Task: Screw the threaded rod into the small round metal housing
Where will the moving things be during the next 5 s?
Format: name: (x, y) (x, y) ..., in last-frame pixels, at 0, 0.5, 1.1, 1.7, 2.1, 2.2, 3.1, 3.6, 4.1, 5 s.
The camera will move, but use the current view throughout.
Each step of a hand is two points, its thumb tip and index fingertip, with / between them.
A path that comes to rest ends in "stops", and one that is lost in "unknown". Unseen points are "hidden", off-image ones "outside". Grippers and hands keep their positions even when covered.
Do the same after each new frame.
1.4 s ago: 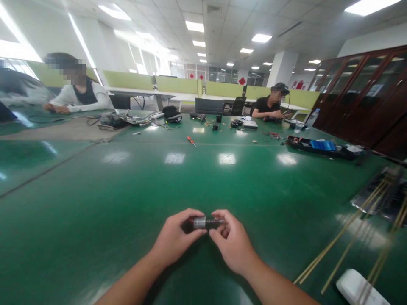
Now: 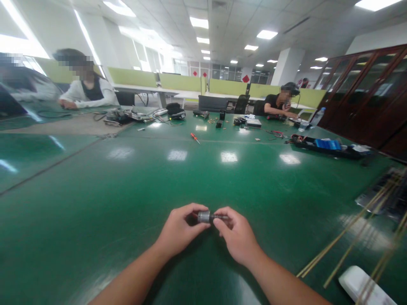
round metal housing with threaded rod: (205, 217) (204, 217) (204, 216) (203, 216) (203, 216) (203, 215) (202, 214) (201, 213) (200, 211) (199, 210)
left hand: (207, 224)/(208, 213) (207, 223)/(207, 212) (207, 222)/(206, 212) (206, 223)/(206, 211) (206, 222)/(206, 211) (206, 221)/(205, 210) (205, 222)/(204, 209) (206, 221)/(203, 207) (206, 219)/(203, 206) (203, 215)/(200, 204)
right hand: (216, 221)/(213, 219) (216, 221)/(213, 218) (216, 221)/(213, 218) (216, 220)/(214, 217) (217, 219)/(215, 218) (217, 219)/(215, 218) (217, 217)/(216, 218) (218, 216)/(217, 218) (219, 215)/(217, 218) (220, 213)/(218, 217)

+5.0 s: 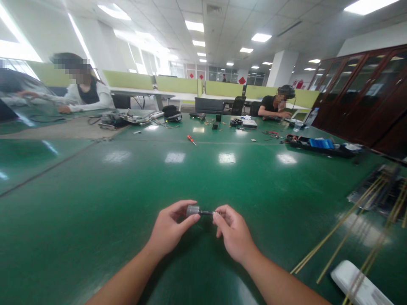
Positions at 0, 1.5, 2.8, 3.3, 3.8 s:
round metal housing with threaded rod: (194, 211) (191, 208) (129, 209) hidden hidden
small metal threaded fitting: (217, 213) (218, 212) (219, 212) (216, 213) (204, 228)
left hand: (198, 216)/(196, 205) (196, 212)/(194, 203) (131, 218)/(116, 221) unknown
right hand: (215, 213)/(214, 217) (217, 213)/(216, 218) (216, 216)/(217, 213) (215, 218)/(214, 215) (205, 234)/(201, 230)

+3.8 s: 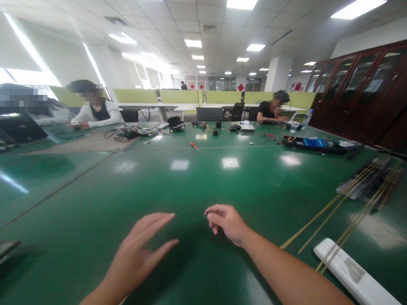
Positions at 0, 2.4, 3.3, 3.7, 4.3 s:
round metal housing with threaded rod: hidden (146, 204) (205, 212) stops
left hand: (173, 245)/(172, 219) (153, 210)/(146, 203) (207, 215)/(209, 210) stops
right hand: (207, 216)/(205, 216) (208, 211)/(204, 216) (212, 217)/(210, 210) stops

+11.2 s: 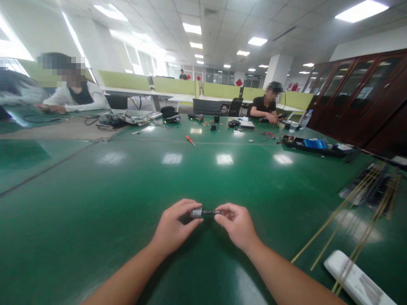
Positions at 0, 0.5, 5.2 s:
right hand: (216, 217)/(215, 214) (217, 217)/(215, 213) (208, 245)/(199, 243)

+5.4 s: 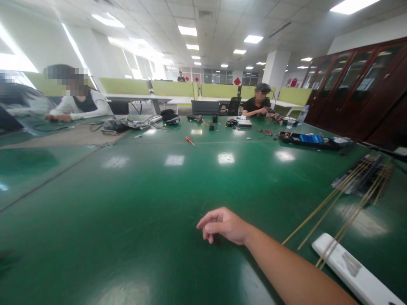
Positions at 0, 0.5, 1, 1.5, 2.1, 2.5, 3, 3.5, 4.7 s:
round metal housing with threaded rod: hidden hidden (197, 194) (200, 208) stops
right hand: (204, 231)/(198, 230) (203, 234)/(198, 232) (215, 215)/(211, 198) (214, 217)/(209, 202) (213, 215)/(209, 205) (211, 213)/(208, 209) stops

